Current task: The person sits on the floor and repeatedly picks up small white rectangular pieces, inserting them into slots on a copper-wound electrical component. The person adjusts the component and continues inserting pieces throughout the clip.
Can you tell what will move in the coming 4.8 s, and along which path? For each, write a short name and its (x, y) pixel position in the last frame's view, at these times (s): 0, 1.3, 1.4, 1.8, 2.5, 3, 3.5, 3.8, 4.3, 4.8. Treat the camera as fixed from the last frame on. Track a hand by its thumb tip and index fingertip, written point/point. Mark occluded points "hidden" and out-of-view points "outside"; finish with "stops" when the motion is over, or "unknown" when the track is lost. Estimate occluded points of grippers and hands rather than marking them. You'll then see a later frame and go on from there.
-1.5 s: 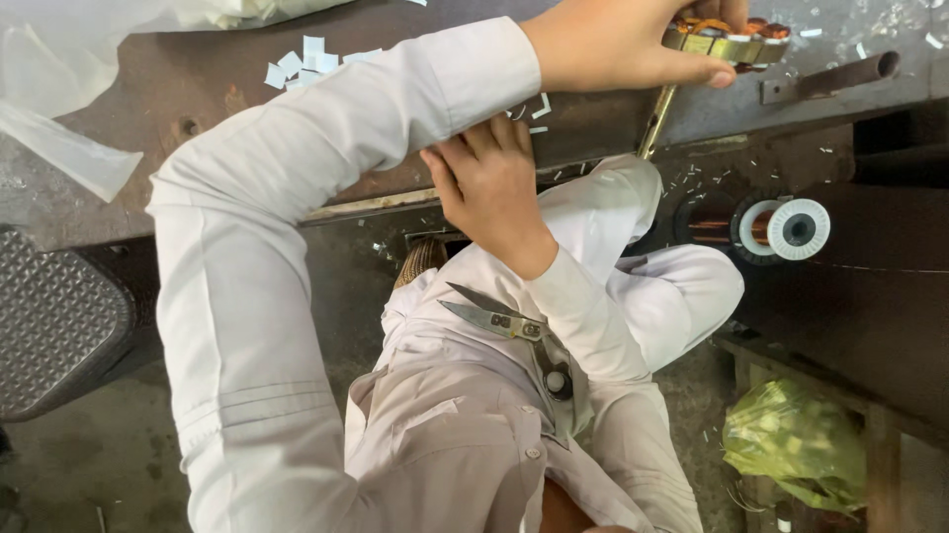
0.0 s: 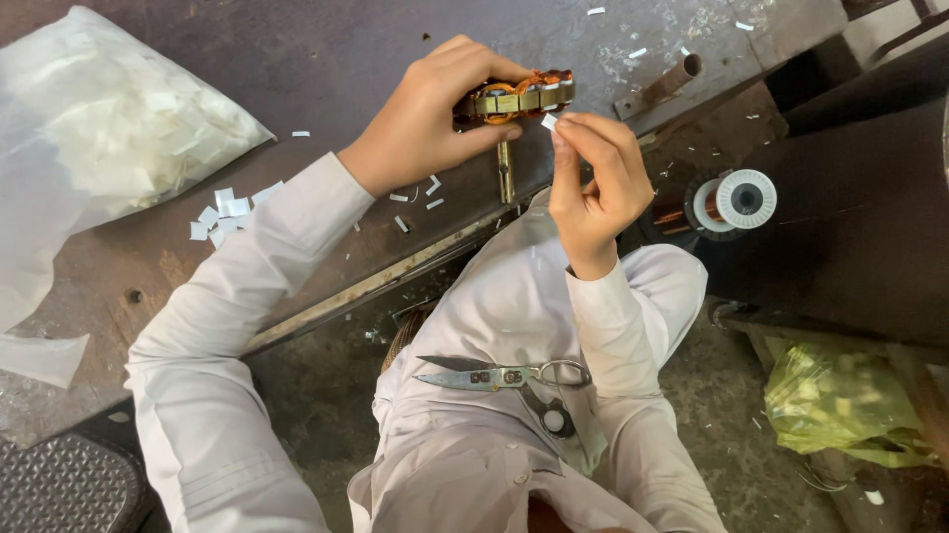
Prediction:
copper-wound stator with brass-colored rim: (515, 98) (507, 105) (509, 105) (511, 107) (508, 112) (508, 116) (498, 100) (510, 96) stops
small white insulation piece: (550, 121) (522, 128) (524, 128) (530, 130) (514, 131) (515, 108) hidden hidden hidden hidden
left hand: (511, 133)/(524, 81) (504, 144)/(521, 89) (507, 143)/(525, 87) (509, 145)/(527, 92) (514, 148)/(518, 91) (519, 136)/(512, 94) (494, 147)/(502, 85) (506, 134)/(515, 85) stops
right hand: (557, 128)/(564, 124) (540, 150)/(528, 134) (540, 153)/(527, 133) (542, 152)/(533, 139) (537, 136)/(538, 112) (500, 144)/(535, 86) (390, 228)/(393, 215) (322, 250)/(320, 225) (342, 222)/(346, 211) (351, 204)/(352, 199)

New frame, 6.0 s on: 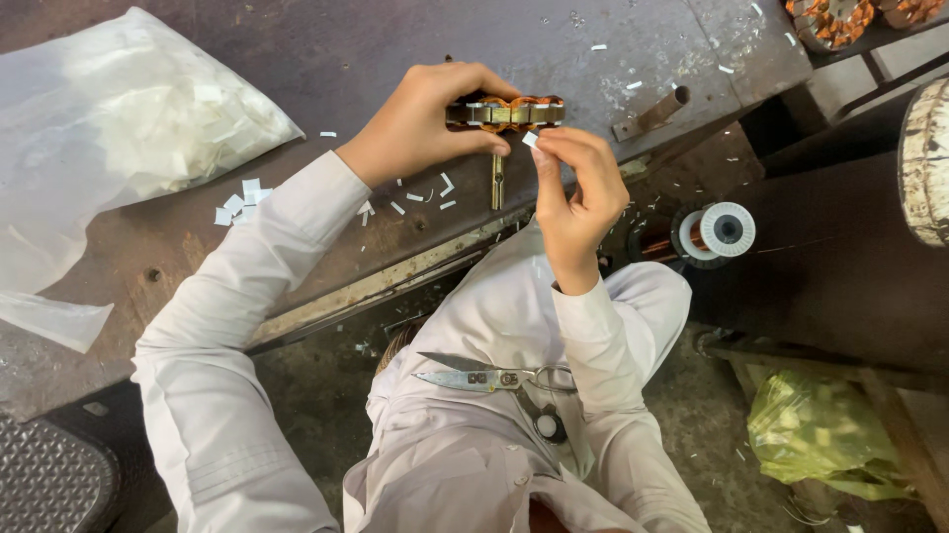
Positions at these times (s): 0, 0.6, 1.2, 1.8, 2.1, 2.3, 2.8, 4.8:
copper-wound stator with brass-colored rim: (503, 113) (514, 115) (517, 111) (527, 101) (519, 97) (527, 99) (552, 104) hidden
small white insulation piece: (531, 139) (523, 137) (530, 130) (534, 127) (534, 109) (537, 111) hidden hidden
left hand: (502, 152)/(513, 93) (504, 142)/(518, 105) (517, 140)/(532, 102) (526, 152)/(531, 94) (536, 139)/(532, 94) (534, 140)/(536, 97) (533, 138)/(539, 100) unknown
right hand: (539, 147)/(544, 141) (532, 147)/(531, 145) (530, 158)/(528, 135) (505, 153)/(552, 87) (510, 145)/(545, 93) (510, 147)/(547, 95) (492, 172)/(551, 72) (454, 178)/(477, 117)

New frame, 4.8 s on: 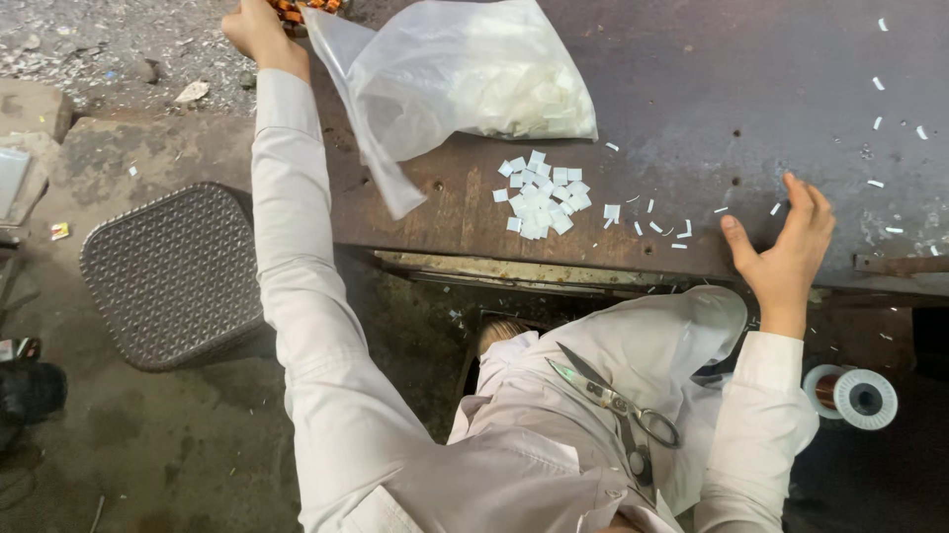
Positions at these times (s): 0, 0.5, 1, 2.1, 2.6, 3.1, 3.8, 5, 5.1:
copper-wound stator with brass-colored rim: hidden (371, 6) outside outside outside outside outside hidden hidden
right hand: (726, 222)/(789, 186) (714, 247)/(769, 210) (899, 439)/(940, 450) (765, 389)/(813, 394) (761, 382)/(786, 390) (753, 379)/(768, 387) (869, 261)/(859, 233) (798, 281)/(817, 280) (798, 281)/(818, 280)

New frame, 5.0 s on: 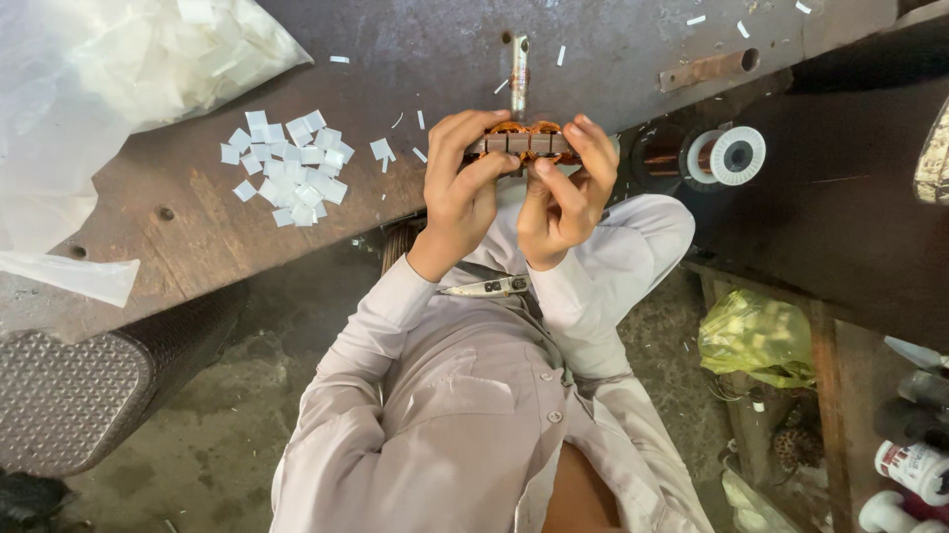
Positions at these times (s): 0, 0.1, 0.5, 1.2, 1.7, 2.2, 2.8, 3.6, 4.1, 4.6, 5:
copper-wound stator with brown rim: (522, 145) (520, 139) (519, 127) (499, 108) (519, 102) (517, 123) (505, 139) (509, 149) (512, 143) (515, 139) (502, 165)
small white insulation piece: (381, 148) (381, 148) (381, 148) (366, 165) (509, 157) (565, 98) (542, 142) (539, 167) (544, 151) (541, 142) (514, 180)
left hand: (506, 158)/(505, 152) (507, 156)/(506, 149) (501, 141)/(502, 135) (363, 167)/(368, 154) (491, 156)/(500, 143) (528, 101)/(513, 69) (515, 163)/(495, 146) (516, 171)/(514, 162) (525, 167)/(527, 154) (531, 171)/(502, 146) (523, 187)/(495, 143)
right hand: (534, 163)/(545, 161) (538, 158)/(551, 154) (532, 149)/(539, 141) (497, 151)/(500, 132) (517, 166)/(525, 148) (586, 98)/(592, 90) (564, 152)/(563, 147) (553, 176)/(550, 172) (558, 170)/(552, 157) (546, 162)/(543, 149) (504, 204)/(535, 126)

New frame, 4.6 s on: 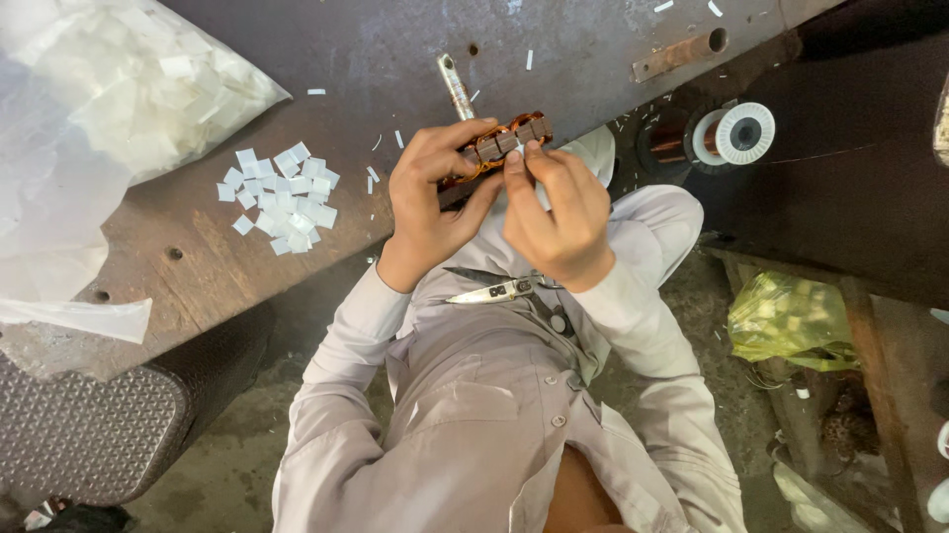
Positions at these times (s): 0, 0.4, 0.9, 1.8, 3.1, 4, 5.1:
copper-wound stator with brown rim: (492, 148) (482, 174) (481, 185) (439, 144) (439, 124) (445, 157) (437, 159)
small white insulation piece: (517, 150) (494, 188) (482, 196) hidden hidden (420, 155) (412, 170)
small white insulation piece: hidden hidden hidden hidden (261, 177) (474, 170) (453, 169)
left hand: (510, 179)/(477, 156) (504, 195)/(472, 153) (496, 219)/(468, 180) (437, 136)/(430, 115) (433, 102)/(426, 76) (437, 171)/(444, 166) (439, 182)/(428, 134)
right hand: (524, 169)/(519, 157) (485, 212)/(511, 134) (488, 232)/(523, 170) (438, 204)/(430, 190) (283, 172)/(252, 171) (493, 172)/(491, 169) (475, 183)/(454, 173)

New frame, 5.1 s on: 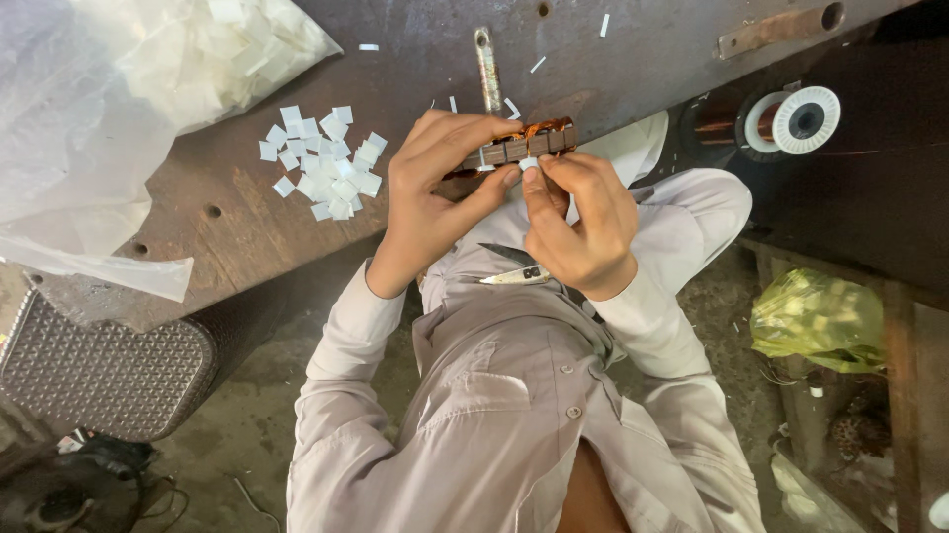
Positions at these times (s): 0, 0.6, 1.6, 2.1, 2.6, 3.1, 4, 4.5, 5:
copper-wound stator with brown rim: (509, 150) (511, 151) (518, 147) (513, 148) (521, 159) (498, 202) (491, 157) (475, 141) (475, 157)
small white insulation piece: (483, 161) (494, 160) (494, 160) (499, 159) (504, 167) hidden hidden hidden hidden
small white insulation piece: (528, 163) (551, 169) (540, 158) (540, 156) (549, 162) (509, 230) hidden hidden hidden
left hand: (509, 176)/(505, 125) (527, 175)/(520, 126) (532, 170)/(521, 121) (529, 170)/(528, 124) (534, 193)/(533, 140) (525, 229)/(490, 194) (511, 151)/(475, 119) (510, 131)/(491, 105) (507, 143)/(482, 118)
right hand: (549, 178)/(532, 169) (569, 174)/(564, 167) (559, 177)/(545, 164) (545, 166)/(536, 169) (548, 180)/(544, 168) (497, 250)/(524, 171) (372, 111)/(374, 77) (330, 108)/(299, 93) (335, 110)/(313, 98)

